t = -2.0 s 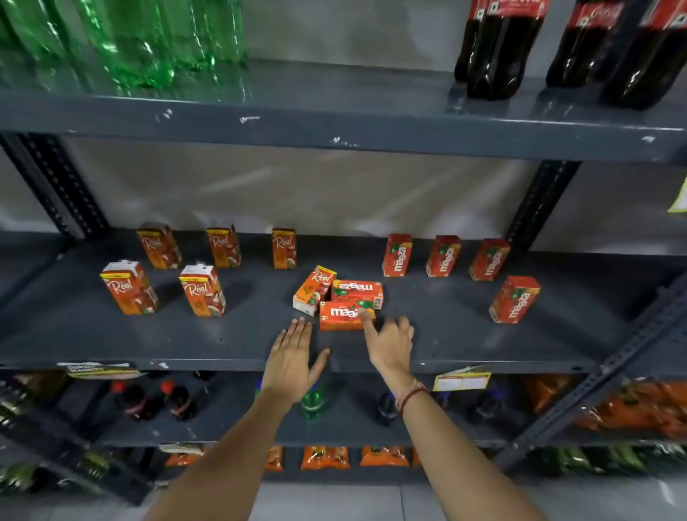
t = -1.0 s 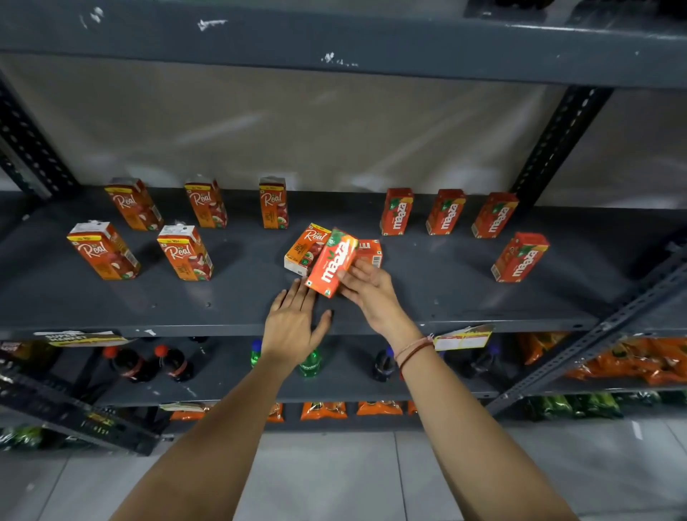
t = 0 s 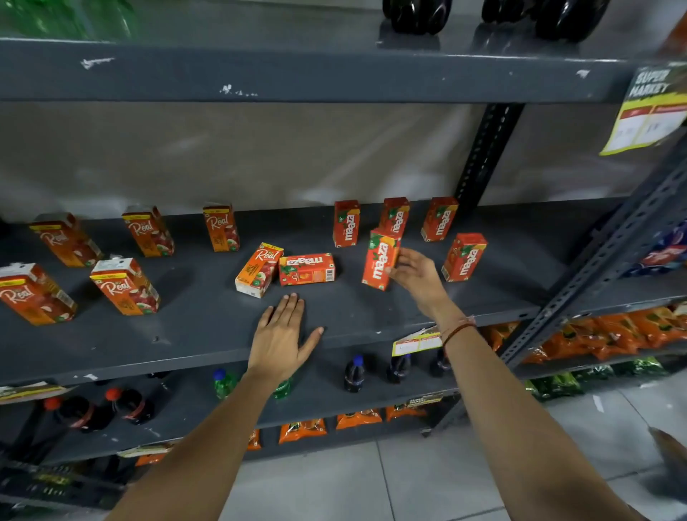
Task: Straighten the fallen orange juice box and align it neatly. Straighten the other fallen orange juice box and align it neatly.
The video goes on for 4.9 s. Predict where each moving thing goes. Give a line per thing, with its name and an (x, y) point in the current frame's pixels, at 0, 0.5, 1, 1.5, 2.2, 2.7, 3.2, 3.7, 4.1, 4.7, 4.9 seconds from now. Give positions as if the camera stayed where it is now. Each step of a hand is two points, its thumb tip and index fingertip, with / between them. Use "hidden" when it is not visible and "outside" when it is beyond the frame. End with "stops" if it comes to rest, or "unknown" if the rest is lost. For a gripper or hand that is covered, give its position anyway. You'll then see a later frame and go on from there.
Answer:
red-orange Maaza juice box: (380, 260) (414, 255) stops
red-orange Maaza juice box: (307, 269) (307, 269) (307, 269) (306, 269) (310, 278) (325, 264) (344, 259) (362, 261) stops
left hand: (320, 325)/(298, 301) (323, 320)/(300, 298) (322, 321)/(300, 297) (320, 323)/(300, 297) (320, 322)/(298, 299) (320, 323)/(299, 302) (320, 322)/(299, 299) (321, 322)/(300, 298) (320, 322)/(301, 297) (254, 324)/(236, 307) (224, 327)/(206, 310)
right hand: (384, 273)/(391, 255) (419, 268)/(424, 248) (399, 284)/(398, 280) (326, 269)/(328, 251) (324, 296)/(330, 280) (325, 295)/(331, 280) (335, 293)/(347, 271) (353, 287)/(363, 263) (357, 289)/(369, 269) (269, 279)/(281, 281) (244, 272)/(265, 276)

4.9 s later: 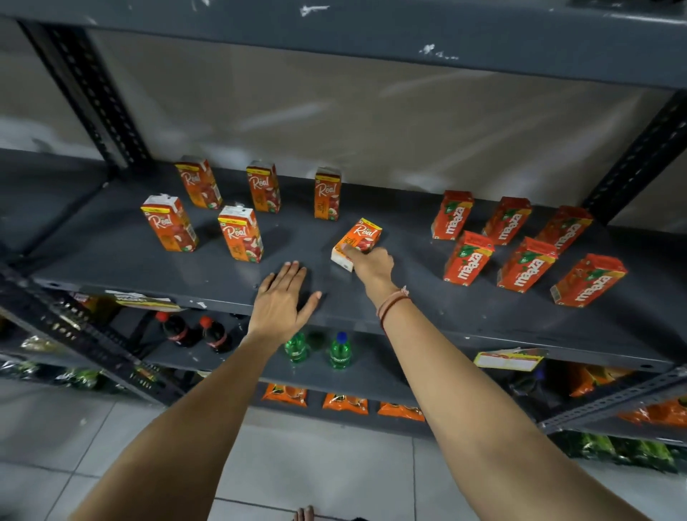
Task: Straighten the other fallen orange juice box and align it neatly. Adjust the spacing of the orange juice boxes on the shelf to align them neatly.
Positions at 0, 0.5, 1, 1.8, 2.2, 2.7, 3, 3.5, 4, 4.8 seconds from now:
orange Real juice box: (356, 243) (346, 240) (332, 247) (334, 241) (321, 243) (314, 243) stops
left hand: (318, 291)/(301, 270) (308, 293)/(293, 276) (306, 294)/(292, 275) (307, 292)/(292, 275) (308, 291)/(293, 272) (308, 290)/(293, 270) (305, 290)/(290, 270) (309, 289)/(292, 272) (463, 297)/(434, 266) (474, 286)/(447, 288)
right hand: (343, 244)/(358, 252) (327, 250)/(352, 251) (314, 274)/(339, 256) (320, 264)/(342, 243) (310, 267)/(328, 247) (308, 268)/(321, 248) (307, 269)/(318, 249) (330, 273)/(343, 251) (506, 290)/(530, 290) (496, 283)/(519, 280)

